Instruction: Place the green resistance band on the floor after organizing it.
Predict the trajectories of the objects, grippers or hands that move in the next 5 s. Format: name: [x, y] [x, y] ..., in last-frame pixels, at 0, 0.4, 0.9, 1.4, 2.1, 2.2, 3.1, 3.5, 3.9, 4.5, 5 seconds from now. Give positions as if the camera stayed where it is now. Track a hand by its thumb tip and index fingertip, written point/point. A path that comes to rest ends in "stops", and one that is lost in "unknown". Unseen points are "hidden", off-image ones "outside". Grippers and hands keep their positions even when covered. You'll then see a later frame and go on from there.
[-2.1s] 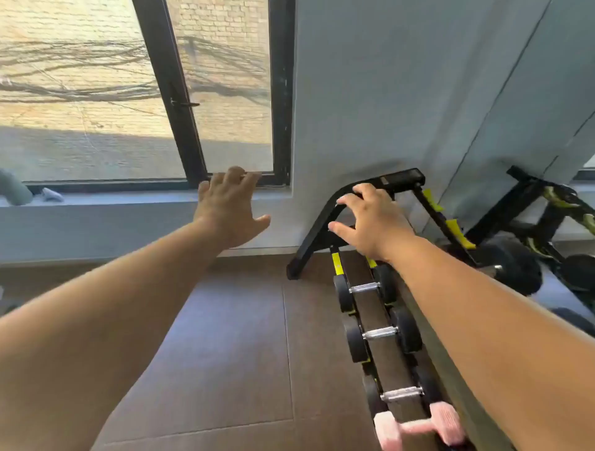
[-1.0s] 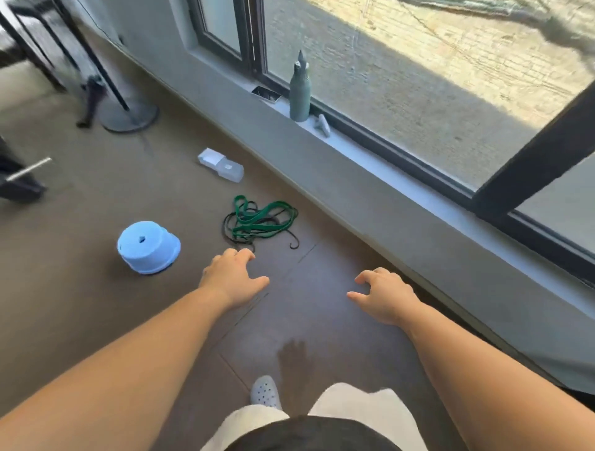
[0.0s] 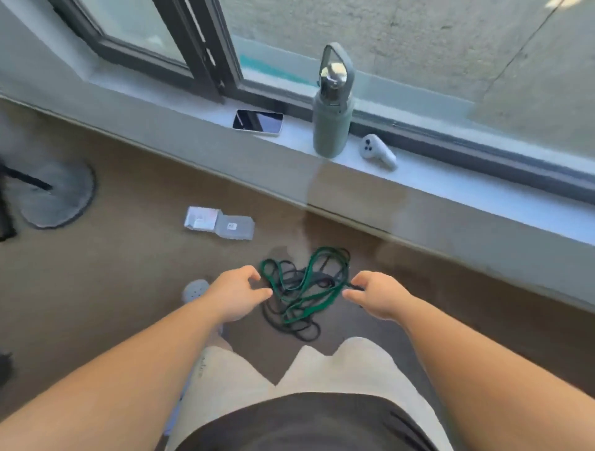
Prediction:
green resistance band: [309, 284] [309, 284] [309, 284] [310, 283] [293, 284] [284, 287] [246, 250] [258, 254] [262, 255] [258, 233] [261, 186]
left hand: [271, 289]/[258, 280] [242, 243]/[241, 233] [273, 279]/[279, 267] [270, 284]/[282, 269] [266, 288]/[282, 266] [263, 283]/[280, 258] [248, 265]/[258, 255] [254, 259]/[261, 259] [252, 239]/[260, 237] [241, 219]/[252, 214] [242, 176]/[250, 176]
right hand: [342, 290]/[353, 284] [295, 272]/[308, 275] [288, 283]/[299, 283] [297, 288]/[306, 293] [288, 274]/[290, 276] [284, 272]/[290, 267] [233, 244]/[229, 240] [262, 249]/[258, 246] [267, 278]/[263, 272] [267, 250]/[266, 247] [272, 199]/[271, 196]

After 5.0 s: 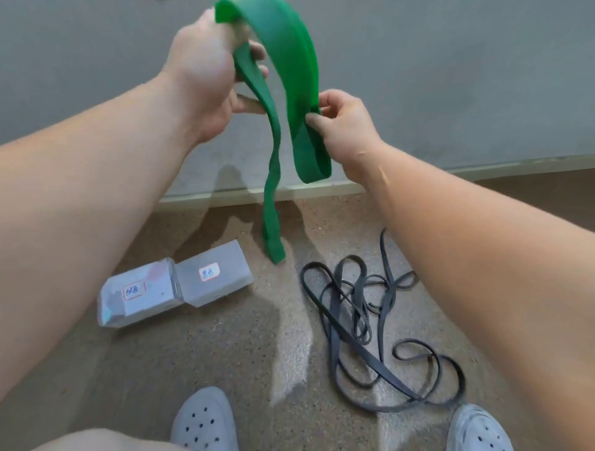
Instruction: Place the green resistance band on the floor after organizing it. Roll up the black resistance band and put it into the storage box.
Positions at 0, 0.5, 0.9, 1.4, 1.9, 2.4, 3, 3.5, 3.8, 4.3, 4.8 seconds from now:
green resistance band: [284, 84] [280, 192] [297, 215] [371, 301] stops
wide black resistance band: [358, 339] [358, 339] [358, 339] [358, 339] [367, 328] [424, 276] [392, 338] [402, 309] [445, 305] [420, 308] [360, 313]
thin black resistance band: [381, 288] [381, 288] [381, 288] [381, 288] [416, 273] [483, 275] [455, 365] stops
left hand: [243, 36]/[261, 40] [242, 188]/[235, 196] [266, 214]/[255, 204] [325, 298]/[309, 277] [358, 346]/[346, 311] [400, 306]/[397, 297] [351, 314]/[367, 303] [393, 260]/[408, 240] [401, 235]/[409, 213] [440, 218]/[457, 226] [391, 295]/[406, 279]
right hand: [310, 120]/[304, 115] [329, 209]/[323, 205] [318, 230]/[319, 210] [350, 331]/[367, 296] [405, 295]/[407, 289] [514, 257]/[525, 249] [418, 351]/[444, 306] [385, 297]/[386, 296] [435, 268]/[438, 274] [441, 331]/[419, 334] [382, 364]/[365, 293]

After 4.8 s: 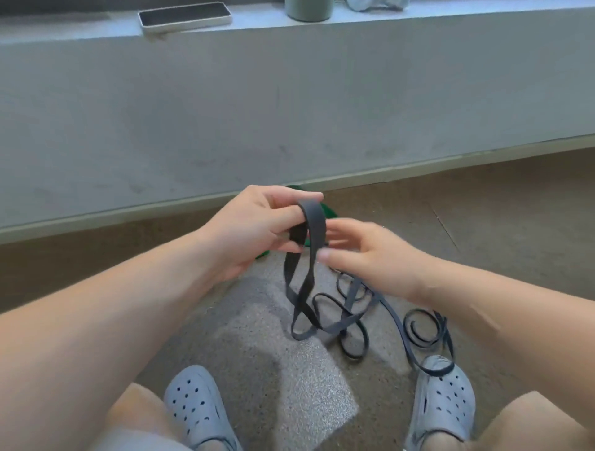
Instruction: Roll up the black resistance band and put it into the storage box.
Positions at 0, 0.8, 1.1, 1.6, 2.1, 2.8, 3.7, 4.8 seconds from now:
wide black resistance band: [311, 251] [346, 246] [344, 249] [346, 248] [362, 250] [354, 244] [375, 244] [379, 244]
left hand: [314, 211]/[325, 203] [341, 204]/[335, 197] [347, 205]/[343, 194] [358, 220]/[344, 213] [361, 221]/[341, 214] [334, 201]/[330, 200] [327, 186]/[317, 201] [342, 225]/[345, 203]
right hand: [311, 255]/[306, 225] [346, 226]/[352, 225] [347, 230]/[354, 231] [354, 217]/[352, 204] [359, 218]/[356, 209] [340, 224]/[353, 211] [353, 212]/[352, 215] [365, 220]/[361, 221]

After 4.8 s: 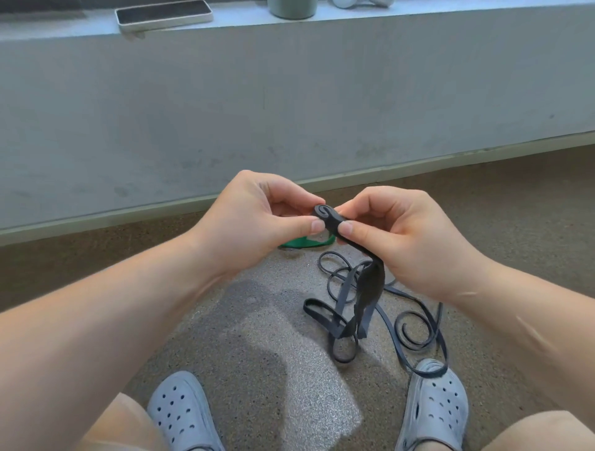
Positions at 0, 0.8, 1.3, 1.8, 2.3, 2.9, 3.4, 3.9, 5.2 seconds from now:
wide black resistance band: [353, 249] [340, 241] [348, 243] [355, 239] [335, 227] [348, 234] [353, 224] [347, 225] [360, 230]
left hand: [318, 228]/[321, 206] [324, 218]/[294, 216] [335, 224]/[303, 230] [327, 212]/[314, 213] [315, 188]/[302, 193] [324, 222]/[319, 208] [330, 202]/[329, 190] [327, 211]/[336, 194] [336, 226]/[328, 214]
right hand: [341, 224]/[338, 224] [333, 224]/[345, 224] [332, 214]/[345, 220] [336, 208]/[342, 213] [329, 207]/[334, 195] [336, 217]/[326, 199] [336, 209]/[349, 200] [338, 218]/[348, 217] [343, 212]/[351, 203]

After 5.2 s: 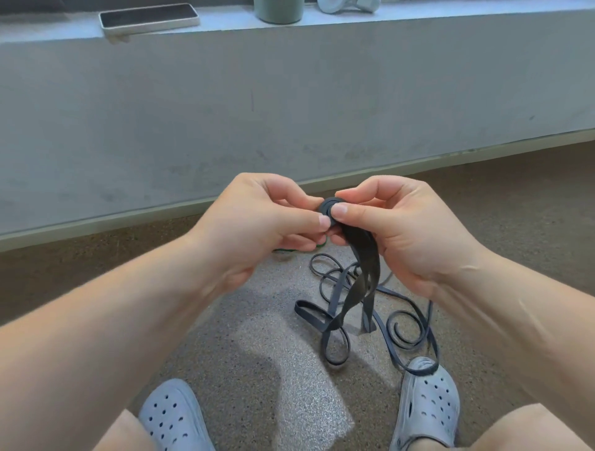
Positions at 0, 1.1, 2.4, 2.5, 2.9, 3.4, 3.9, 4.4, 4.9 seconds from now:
wide black resistance band: [349, 232] [338, 220] [329, 206] [329, 205] [327, 212] [330, 221] [328, 207] [335, 222] [327, 226]
left hand: [326, 229]/[317, 217] [328, 215]/[315, 209] [309, 194]/[311, 177] [310, 193]/[312, 177] [312, 192]/[307, 181] [316, 221]/[324, 195] [316, 194]/[310, 176] [316, 225]/[304, 217] [317, 220]/[319, 200]
right hand: [332, 215]/[339, 206] [336, 208]/[342, 196] [324, 214]/[322, 192] [325, 212]/[325, 191] [325, 208]/[325, 193] [331, 212]/[322, 194] [328, 199]/[342, 196] [332, 213]/[334, 201] [324, 214]/[334, 209]

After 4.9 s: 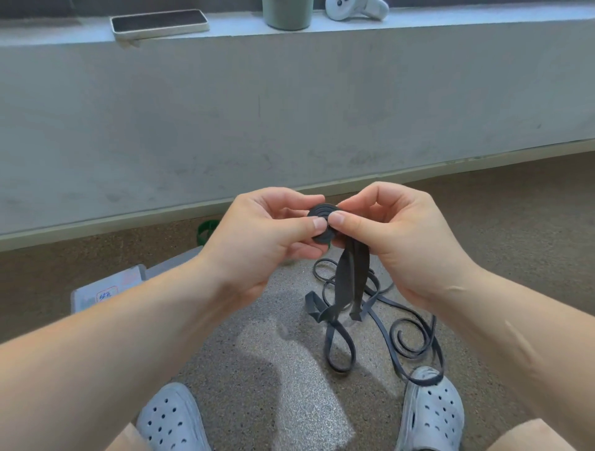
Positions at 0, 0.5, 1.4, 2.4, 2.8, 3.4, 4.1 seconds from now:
wide black resistance band: [333, 232] [334, 234] [323, 217] [317, 208] [307, 175] [291, 186] [301, 198]
left hand: [322, 226]/[325, 206] [320, 230]/[307, 217] [308, 204]/[307, 190] [308, 196]/[312, 173] [286, 155]/[286, 128] [273, 175]/[275, 154] [289, 186]/[292, 164]
right hand: [330, 220]/[341, 215] [331, 230]/[345, 228] [332, 217]/[337, 209] [329, 234]/[343, 217] [327, 231]/[331, 177] [348, 248]/[340, 192] [323, 202]/[320, 185]

